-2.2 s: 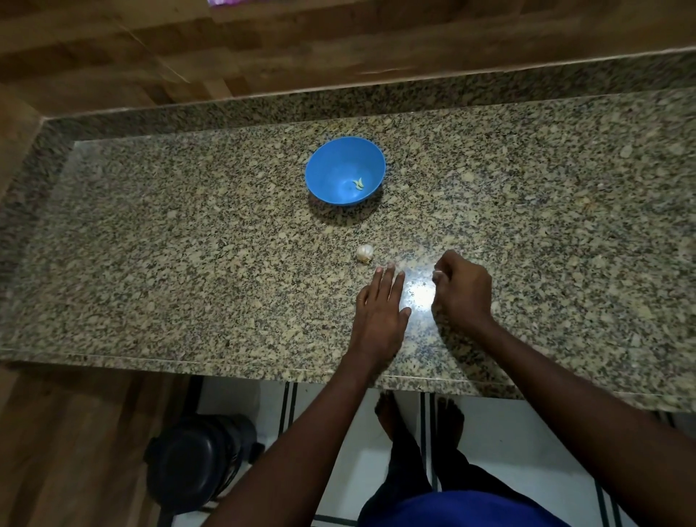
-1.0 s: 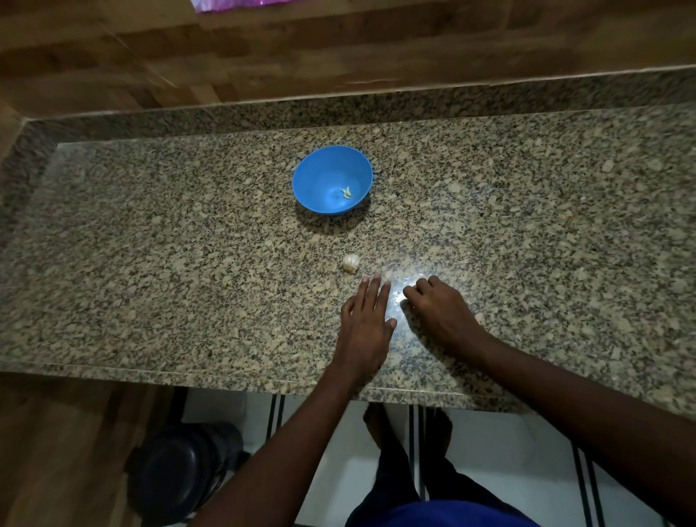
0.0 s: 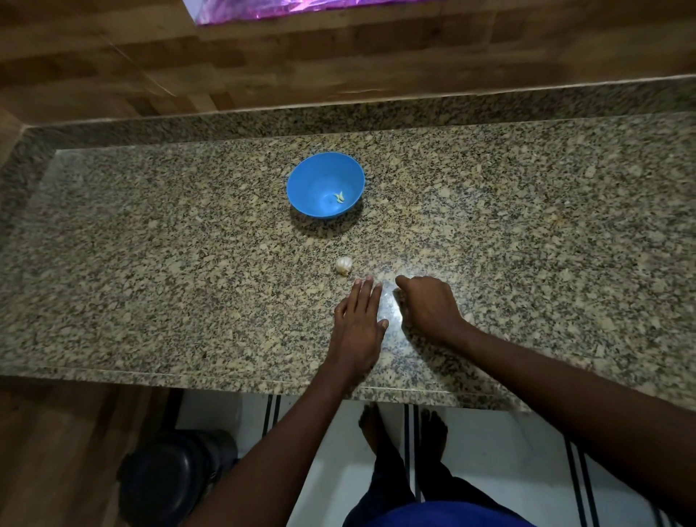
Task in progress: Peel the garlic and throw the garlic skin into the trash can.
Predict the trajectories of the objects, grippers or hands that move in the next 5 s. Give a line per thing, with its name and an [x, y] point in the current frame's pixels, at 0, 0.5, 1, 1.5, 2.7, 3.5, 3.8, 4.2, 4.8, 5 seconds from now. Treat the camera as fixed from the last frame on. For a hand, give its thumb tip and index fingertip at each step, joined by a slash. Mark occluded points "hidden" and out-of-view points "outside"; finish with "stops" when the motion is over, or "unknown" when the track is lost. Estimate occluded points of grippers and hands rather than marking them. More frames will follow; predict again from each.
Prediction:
left hand: [384, 318]/[376, 284] [386, 315]/[376, 281] [417, 289]/[415, 286] [419, 291]/[419, 290] [411, 290]/[412, 290] [410, 287]/[408, 287] [406, 301]/[401, 297] [415, 282]/[416, 277] [414, 279]/[418, 275] [410, 279]/[410, 278]
right hand: [408, 296]/[409, 296] [406, 299]/[406, 293] [426, 289]/[428, 292] [430, 288]/[439, 298] [425, 293]/[427, 303] [429, 286]/[423, 304] [426, 283]/[423, 306] [426, 284]/[434, 302] [421, 283]/[434, 292] [420, 278]/[419, 298]

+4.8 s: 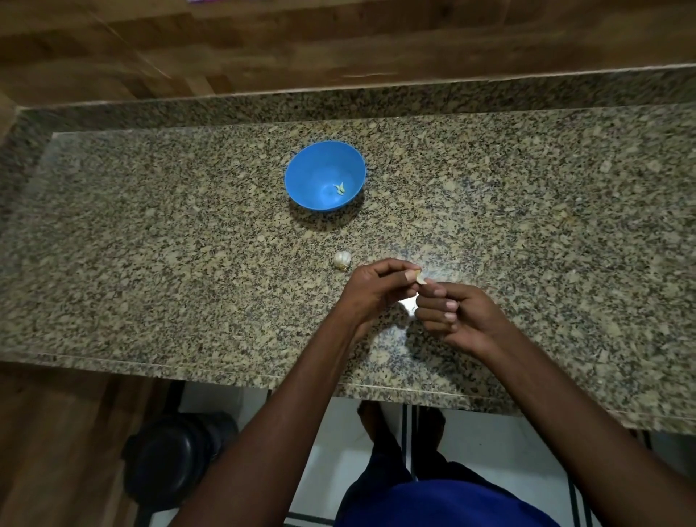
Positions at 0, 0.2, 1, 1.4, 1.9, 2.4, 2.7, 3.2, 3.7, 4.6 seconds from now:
garlic clove: [420, 279] [412, 281] [411, 273] [405, 274] [409, 267] [414, 261] stops
papery garlic skin: hidden hidden [419, 276] [418, 282] [418, 293] [420, 292] [426, 295] [416, 320] [440, 332] [60, 503]
left hand: [413, 279]/[417, 275] [409, 279]/[408, 278] [404, 275]/[406, 271] [398, 274]/[401, 269] [401, 270]/[400, 269] [395, 285]/[396, 275] [403, 298]/[397, 305] [370, 324]/[374, 326] [403, 332]/[410, 327] [32, 521]/[25, 519]
right hand: [419, 284]/[432, 295] [419, 278]/[417, 299] [421, 278]/[420, 289] [421, 284]/[421, 302] [416, 293]/[434, 300] [420, 302]/[430, 293] [429, 298]/[440, 304] [425, 329]/[427, 334] [445, 341]/[447, 346] [72, 501]/[66, 502]

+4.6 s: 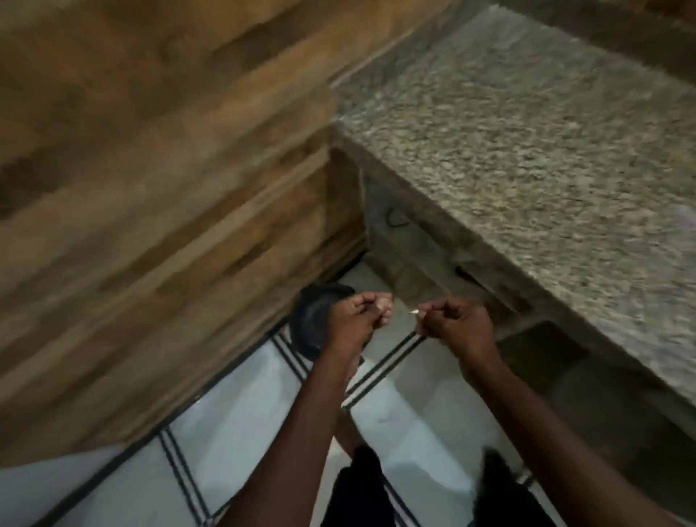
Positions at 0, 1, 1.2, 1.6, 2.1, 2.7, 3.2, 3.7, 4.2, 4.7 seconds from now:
left hand: [382, 305]/[389, 302] [312, 332]/[315, 326] [319, 324]/[320, 326] [317, 315]/[324, 314] [448, 301]/[458, 294] outside outside outside outside outside
right hand: [426, 320]/[422, 317] [335, 320]/[334, 320] [340, 316]/[345, 315] [337, 305]/[341, 313] [486, 301]/[479, 310] outside outside outside outside outside

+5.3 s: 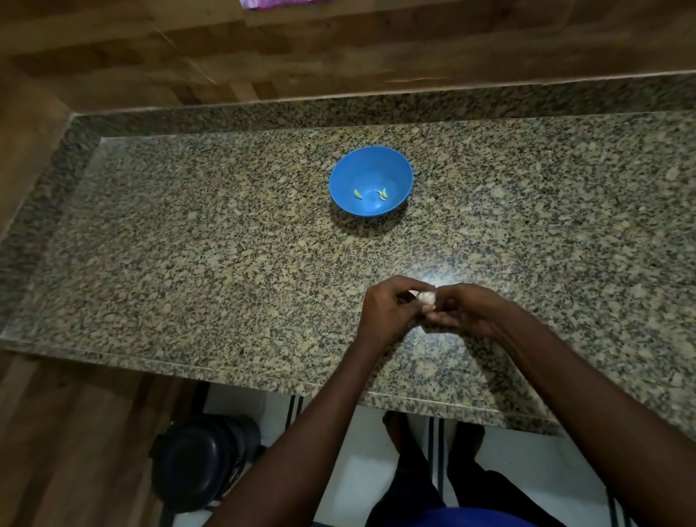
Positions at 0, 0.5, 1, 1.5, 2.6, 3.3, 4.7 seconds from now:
white garlic bulb: [425, 298] [390, 278] [367, 271] stops
garlic clove: hidden [433, 295] [453, 300] [455, 302] hidden hidden [472, 302]
left hand: [426, 307]/[428, 290] [392, 279]/[392, 265] [426, 314]/[434, 295] [424, 314]/[421, 280] [424, 315]/[415, 281] [423, 317]/[418, 282] [469, 307]/[466, 304]
right hand: [437, 309]/[427, 308] [434, 302]/[433, 304] [450, 297]/[458, 301] [456, 300]/[465, 307] [463, 327]/[459, 318] [468, 303]/[468, 309] [472, 298]/[477, 312]

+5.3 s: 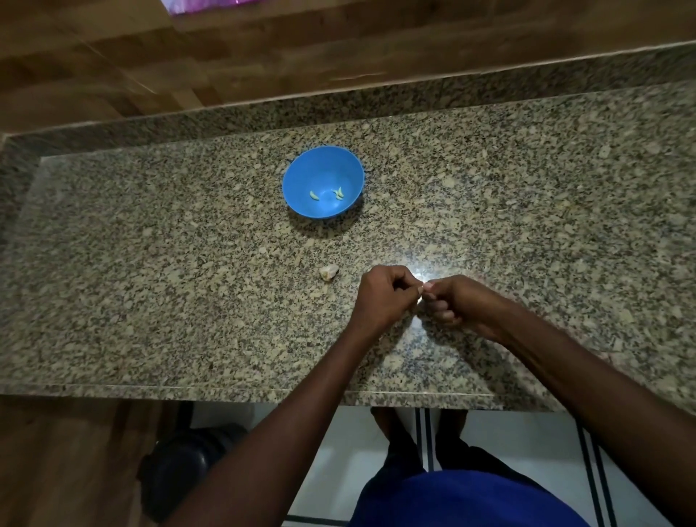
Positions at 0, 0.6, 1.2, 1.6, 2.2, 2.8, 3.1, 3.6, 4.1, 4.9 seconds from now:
left hand: [423, 288]/[419, 293] [410, 295]/[414, 294] [406, 296]/[409, 297] [407, 296]/[408, 296] [407, 291]/[405, 294] [412, 291]/[410, 291] [418, 294]/[413, 291] [413, 293]/[412, 290] [408, 291]/[408, 287] [414, 287]/[418, 284]
right hand: [428, 288]/[433, 297] [421, 286]/[422, 306] [419, 293]/[423, 311] [422, 296]/[418, 305] [417, 292]/[414, 292] [417, 291]/[420, 310] [419, 290]/[424, 310] [419, 288]/[422, 309] [420, 286]/[425, 304] [429, 284]/[439, 303]

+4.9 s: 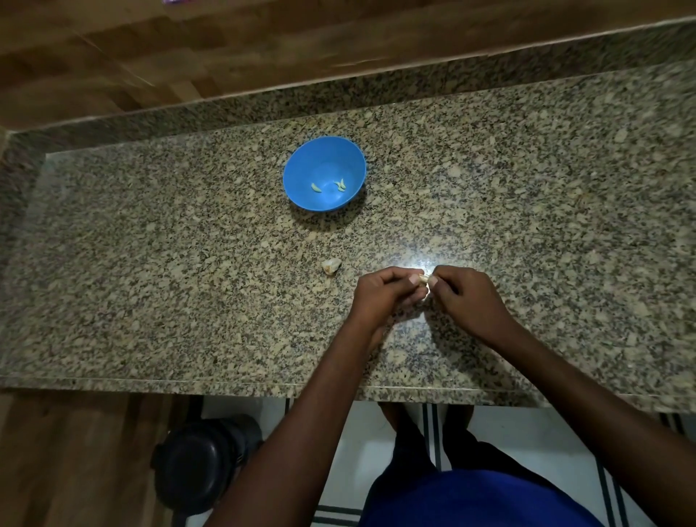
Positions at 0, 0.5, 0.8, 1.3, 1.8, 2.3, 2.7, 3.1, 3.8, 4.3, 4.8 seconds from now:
garlic clove: [424, 279] [427, 275] [427, 274] [427, 274] [422, 276] [420, 277] [418, 278] [410, 284] [421, 280] [422, 274] [418, 278]
right hand: [433, 278]/[443, 298] [433, 281]/[433, 280] [426, 280]/[432, 285] [435, 271]/[427, 290] [428, 277]/[429, 288] [427, 277]/[424, 286] [421, 282]/[419, 293] [426, 286]/[436, 306] [424, 281]/[425, 286] [428, 278]/[429, 283] [434, 288]/[433, 296]

